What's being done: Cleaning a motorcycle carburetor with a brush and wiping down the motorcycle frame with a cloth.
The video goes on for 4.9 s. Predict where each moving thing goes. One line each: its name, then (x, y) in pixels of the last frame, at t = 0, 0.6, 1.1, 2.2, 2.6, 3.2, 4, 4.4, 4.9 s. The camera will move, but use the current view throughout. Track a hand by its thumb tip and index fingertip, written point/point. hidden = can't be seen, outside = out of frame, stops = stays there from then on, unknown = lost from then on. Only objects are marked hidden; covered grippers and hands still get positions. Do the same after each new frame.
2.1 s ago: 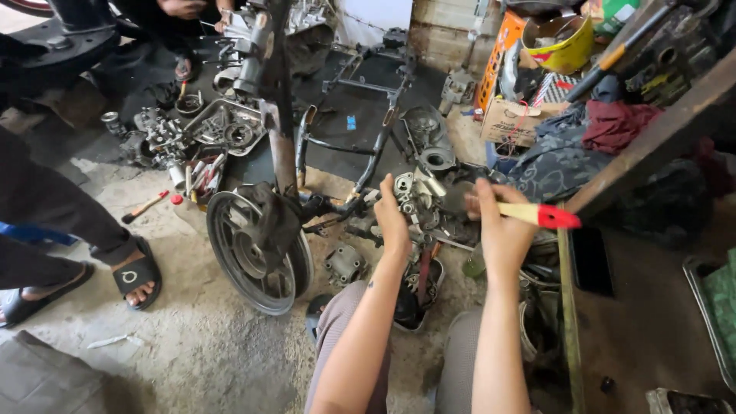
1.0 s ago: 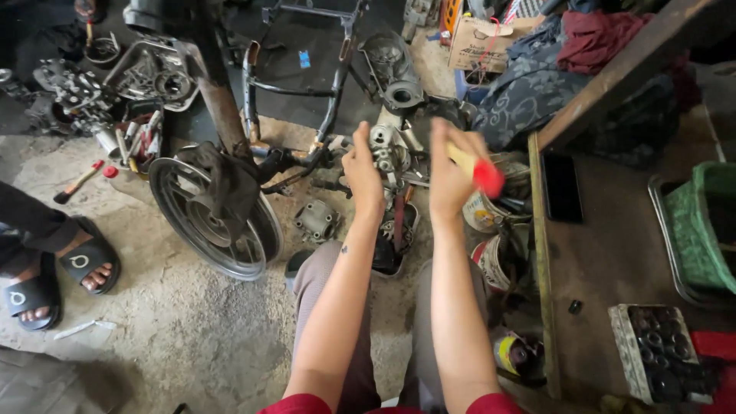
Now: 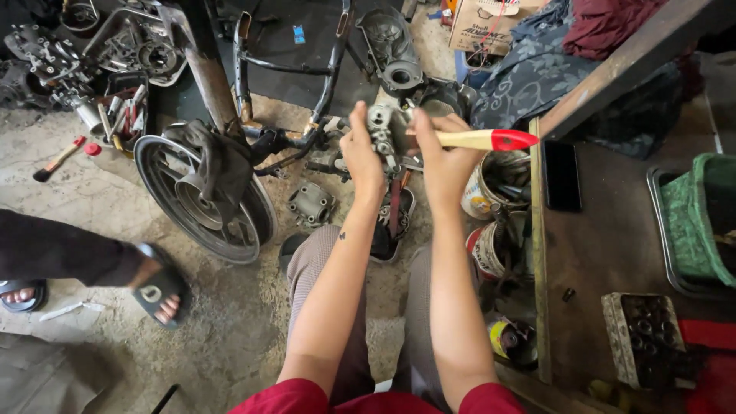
silver metal carburetor: (389, 131) (382, 127) (390, 122) (396, 127) (401, 142) (400, 132) (394, 134) (395, 133) (445, 140)
wooden paintbrush with red tip: (462, 139) (502, 136) (470, 140) (507, 157) (467, 155) (499, 168) (520, 168) (514, 159) (553, 163)
left hand: (371, 99)/(378, 112) (342, 102)/(368, 114) (349, 102)/(367, 112) (359, 105)/(386, 111) (376, 124)/(393, 138) (372, 125)/(394, 116) (371, 123)/(390, 121) (373, 113)/(385, 123) (431, 119)/(443, 131)
right hand: (411, 112)/(410, 125) (482, 106)/(481, 121) (411, 114)/(416, 130) (458, 108)/(451, 121) (418, 114)/(421, 125) (461, 111)/(451, 122) (513, 118)/(487, 124) (497, 108)/(472, 115) (482, 129)/(500, 136)

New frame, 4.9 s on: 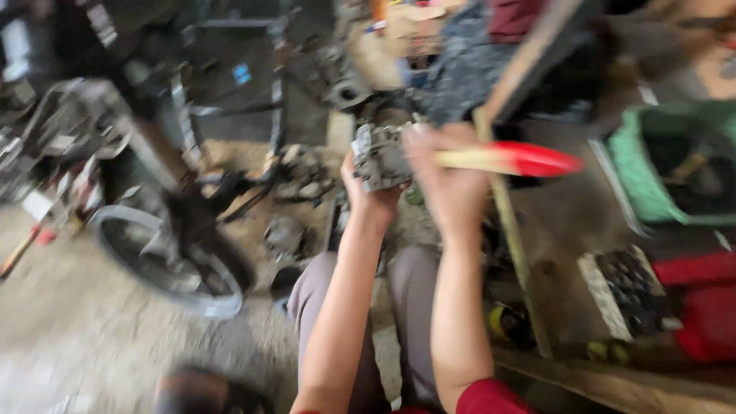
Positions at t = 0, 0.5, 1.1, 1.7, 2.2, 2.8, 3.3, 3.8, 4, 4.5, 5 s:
silver metal carburetor: (383, 156) (525, 177) (501, 189) (460, 170) (441, 175) (448, 174) (432, 175) (425, 173) (434, 177) (429, 178) (436, 182)
wooden paintbrush with red tip: (477, 159) outside (648, 273) outside (566, 245) (697, 308) (589, 284) (679, 304) (572, 311) (662, 302) (581, 256)
left hand: (365, 139)/(379, 149) (507, 139)/(531, 153) (465, 170)/(510, 168) (429, 153)/(476, 148) (414, 158)/(458, 153) (415, 154)/(458, 148) (411, 154)/(452, 150) (401, 153)/(440, 148) (411, 154)/(449, 150) (405, 156)/(442, 153) (413, 154)/(448, 151)
right hand: (407, 142)/(424, 144) (701, 188)/(676, 211) (580, 209)/(572, 241) (731, 256)/(661, 264) (501, 179)/(504, 206) (631, 247)/(565, 240) (499, 211)/(498, 215) (598, 206)/(579, 219) (487, 219)/(484, 229) (592, 210)/(556, 232) (515, 184)/(508, 190)

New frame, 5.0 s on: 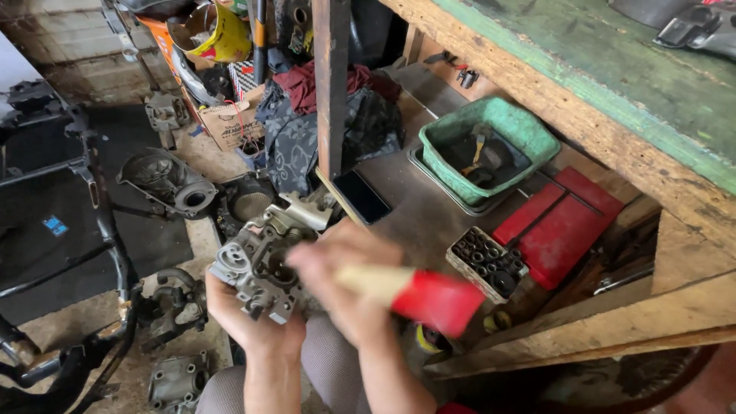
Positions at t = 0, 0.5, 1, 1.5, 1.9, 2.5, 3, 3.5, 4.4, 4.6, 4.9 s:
silver metal carburetor: (267, 262) (252, 260) (217, 271) (235, 266) (237, 266) (241, 264) (241, 264) (216, 270) (135, 276) (130, 278) (145, 274)
wooden paintbrush with red tip: (370, 283) (378, 255) (372, 280) (364, 315) (385, 302) (343, 319) (390, 304) (393, 259) (218, 260) (244, 242) (245, 242)
left hand: (232, 248)/(266, 231) (214, 247)/(248, 231) (191, 262)/(226, 247) (205, 252)/(237, 240) (206, 254)/(238, 243) (214, 245)/(243, 237) (206, 245)/(236, 239) (184, 249)/(214, 244) (89, 279)/(128, 268) (77, 282)/(114, 273) (94, 275)/(131, 265)
right hand: (296, 250)/(292, 258) (310, 220)/(304, 236) (297, 253)/(285, 263) (260, 305)/(266, 301) (304, 288)/(288, 314) (258, 288)/(259, 300) (308, 287)/(295, 312) (330, 224)/(317, 249) (149, 262)/(155, 272) (182, 238)/(184, 249) (186, 239)/(188, 246)

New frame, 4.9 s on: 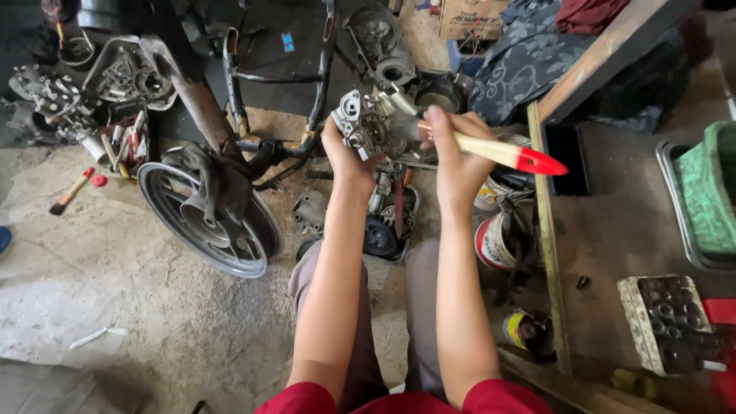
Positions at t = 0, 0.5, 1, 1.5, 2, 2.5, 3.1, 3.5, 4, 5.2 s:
silver metal carburetor: (368, 122) (402, 118) (420, 128) (499, 164) (521, 163) (528, 164) (533, 171) (502, 158) (509, 167) (484, 151)
wooden paintbrush with red tip: (477, 145) (466, 142) (487, 139) (657, 242) (630, 214) (715, 279) (648, 233) (629, 224) (656, 244) (586, 178)
left hand: (340, 100)/(360, 107) (381, 100)/(395, 112) (395, 102)/(399, 114) (459, 126)/(472, 129) (478, 130)/(493, 132) (482, 135)/(497, 136) (480, 142)/(499, 141) (455, 136)/(477, 133) (462, 145)/(487, 142) (439, 133)/(470, 124)
right hand: (432, 111)/(426, 118) (430, 107)/(432, 117) (444, 144)/(456, 150) (593, 159)/(587, 176) (586, 184)/(589, 207) (645, 200)/(623, 223) (593, 197)/(590, 235) (569, 186)/(559, 226) (606, 158)/(582, 196) (548, 146)/(554, 199)

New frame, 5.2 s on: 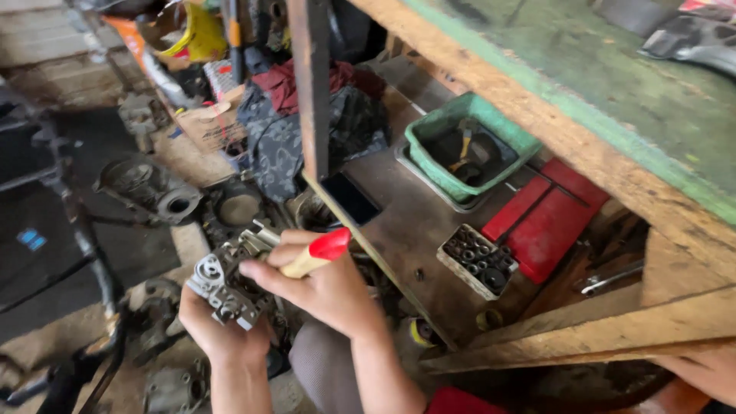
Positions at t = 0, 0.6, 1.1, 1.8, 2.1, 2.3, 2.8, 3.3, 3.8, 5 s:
silver metal carburetor: (232, 278) (126, 275) (133, 302) (232, 364) (246, 363) (249, 367) (240, 382) (233, 387) (216, 387) (216, 387)
wooden paintbrush with red tip: (297, 265) (231, 221) (214, 255) (261, 225) (260, 228) (270, 227) (262, 230) (276, 229) (264, 239) (114, 375)
left hand: (201, 275)/(224, 250) (64, 278)/(92, 264) (59, 321)/(96, 301) (231, 340)/(229, 360) (230, 346)/(239, 365) (240, 356)/(227, 369) (233, 370)/(237, 372) (219, 375)/outside outside outside
right hand: (247, 268)/(291, 291) (150, 255)/(173, 258) (154, 256)/(171, 271) (235, 217)/(242, 234) (235, 219)/(240, 236) (247, 217)/(252, 232) (239, 222)/(243, 235) (275, 207)/(261, 231) (279, 225)/(265, 261) (92, 407)/(80, 406)

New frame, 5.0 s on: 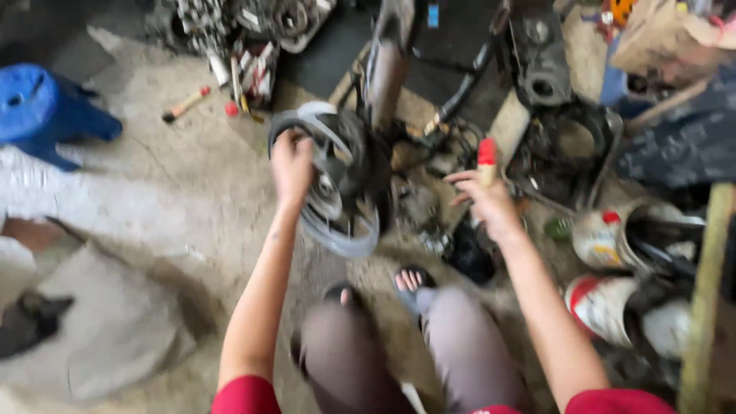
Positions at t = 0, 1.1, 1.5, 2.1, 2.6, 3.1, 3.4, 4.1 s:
wooden paintbrush with red tip: (488, 182) (547, 122) (542, 105) (453, 101) (382, 65) (363, 102) (377, 67) (353, 116)
dark grey cloth: (339, 155) (496, 123) (496, 111) (401, 124) (288, 16) (347, 65) (351, 58) (351, 57)
left hand: (308, 140)/(303, 134) (329, 55)/(329, 45) (342, 77)/(335, 78) (400, 123)/(399, 77) (281, 1)/(278, 1) (336, 52)/(331, 59) (335, 43)/(335, 58) (335, 52)/(329, 54)
right hand: (458, 185)/(450, 176) (514, 117)/(528, 88) (515, 88)/(522, 99) (415, 91)/(418, 73) (376, 39)/(382, 27) (359, 69)/(367, 76) (363, 50)/(373, 41) (337, 100)/(346, 94)

